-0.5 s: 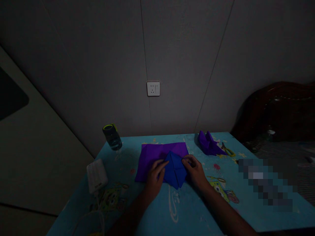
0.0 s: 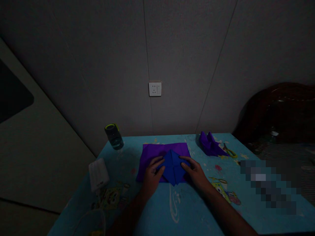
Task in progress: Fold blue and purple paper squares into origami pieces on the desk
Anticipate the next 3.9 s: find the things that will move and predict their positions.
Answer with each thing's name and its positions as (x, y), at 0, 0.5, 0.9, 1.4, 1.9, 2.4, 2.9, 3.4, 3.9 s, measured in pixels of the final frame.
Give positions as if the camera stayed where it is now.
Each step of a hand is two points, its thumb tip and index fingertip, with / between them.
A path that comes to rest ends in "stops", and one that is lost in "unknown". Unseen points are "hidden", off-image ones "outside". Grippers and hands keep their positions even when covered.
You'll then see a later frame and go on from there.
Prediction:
blue folded paper boat: (173, 167) (175, 164) (174, 163) (177, 166) (180, 175) (172, 171) (169, 166) (171, 174) (171, 170)
left hand: (164, 166)/(165, 159) (167, 172)/(166, 158) (166, 169)/(167, 161) (169, 172)/(169, 168) (174, 179)/(173, 182) (169, 168)/(168, 167) (167, 167)/(165, 164) (171, 173)/(170, 169) (170, 171)/(168, 166)
right hand: (181, 163)/(179, 158) (184, 162)/(183, 153) (183, 163)/(181, 155) (185, 163)/(183, 156) (183, 164)/(183, 169) (180, 166)/(173, 165) (175, 174)/(172, 162) (174, 182)/(176, 174) (178, 180)/(180, 172)

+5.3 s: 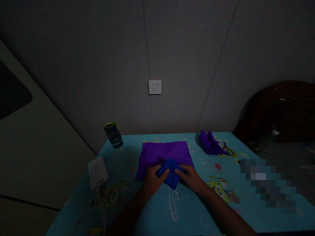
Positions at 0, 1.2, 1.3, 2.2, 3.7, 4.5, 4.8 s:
blue folded paper boat: (171, 172) (175, 177) (175, 177) (171, 167) (167, 168) stops
left hand: (169, 170)/(167, 175) (172, 172)/(171, 164) (172, 172)/(172, 164) (158, 161)/(162, 161) (156, 160)/(159, 163) (164, 164)/(166, 163) (168, 166)/(168, 164)
right hand: (174, 170)/(172, 174) (176, 167)/(177, 172) (176, 167)/(177, 172) (187, 159)/(184, 161) (174, 173)/(173, 169) (174, 168)/(173, 166) (174, 167)/(173, 165)

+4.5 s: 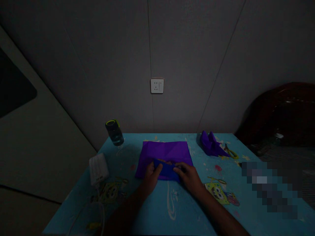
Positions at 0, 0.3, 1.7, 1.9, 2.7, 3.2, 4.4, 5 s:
blue folded paper boat: (167, 171) (166, 169) (161, 165) (160, 163) (170, 177) (177, 166) (183, 171) (183, 166)
right hand: (174, 168)/(172, 166) (174, 167)/(173, 165) (169, 178)/(161, 170) (170, 180)/(161, 172) (175, 173)/(170, 174) (179, 163)/(182, 170) (195, 152)/(186, 156) (201, 150)/(193, 148)

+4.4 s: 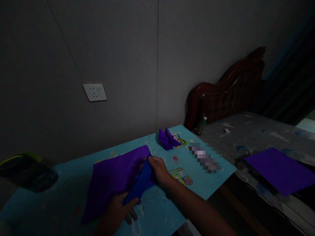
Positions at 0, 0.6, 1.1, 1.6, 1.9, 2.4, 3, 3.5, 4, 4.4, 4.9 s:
blue folded paper boat: (142, 182) (142, 176) (132, 173) (123, 174) (131, 179) (129, 180) (121, 169) (156, 144) stops
left hand: (140, 196)/(138, 202) (131, 187)/(132, 200) unknown
right hand: (149, 156)/(144, 162) (156, 151)/(151, 151) (132, 181)/(131, 166) (133, 191)/(123, 186) (130, 185)/(130, 182) (134, 176)/(130, 176) (134, 182)/(132, 181) (160, 152)/(161, 149) (161, 152)/(163, 149) (157, 155)/(159, 153) (149, 164)/(153, 165)

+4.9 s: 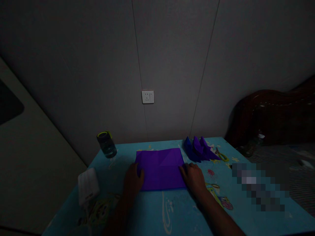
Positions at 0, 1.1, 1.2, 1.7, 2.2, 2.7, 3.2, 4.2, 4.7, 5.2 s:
purple paper sheet: (160, 168) (156, 158) (154, 160) (142, 164) (146, 160) (156, 152) (144, 162) (149, 177) (146, 185) (149, 179)
left hand: (141, 169)/(138, 163) (140, 163)/(133, 157) (140, 163)/(135, 157) (151, 173)/(154, 169) (149, 171)/(150, 166) (151, 171)/(156, 163) (154, 179)/(156, 170) (155, 173)/(156, 163) (156, 174)/(156, 163) (154, 174)/(157, 171)
right hand: (181, 166)/(185, 169) (190, 159)/(190, 158) (191, 159)/(190, 157) (175, 185)/(168, 171) (170, 174)/(168, 163) (185, 168)/(183, 165) (169, 181)/(166, 179) (174, 168)/(170, 164) (170, 186)/(160, 178) (167, 181)/(164, 170)

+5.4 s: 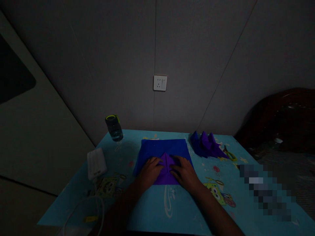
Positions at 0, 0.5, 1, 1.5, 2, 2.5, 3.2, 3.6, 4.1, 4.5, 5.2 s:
purple paper sheet: (166, 171) (166, 171) (167, 171) (170, 173) (172, 162) (171, 157) (171, 158) (173, 155) (172, 157) stops
left hand: (161, 169)/(166, 169) (162, 180)/(166, 173) (158, 169)/(163, 164) (161, 173)/(166, 159) (157, 158)/(155, 149) (155, 156)/(155, 155) (152, 156)/(151, 156) (156, 157)/(154, 151) (157, 157)/(156, 158) (152, 156)/(152, 154) (153, 161)/(154, 159)
right hand: (171, 172)/(168, 167) (174, 175)/(169, 174) (176, 168)/(178, 162) (178, 170)/(181, 169) (187, 159)/(187, 154) (189, 155)/(194, 159) (185, 158)/(182, 155) (187, 157)/(184, 159) (188, 156)/(186, 159) (186, 162)/(182, 159) (190, 159)/(187, 155)

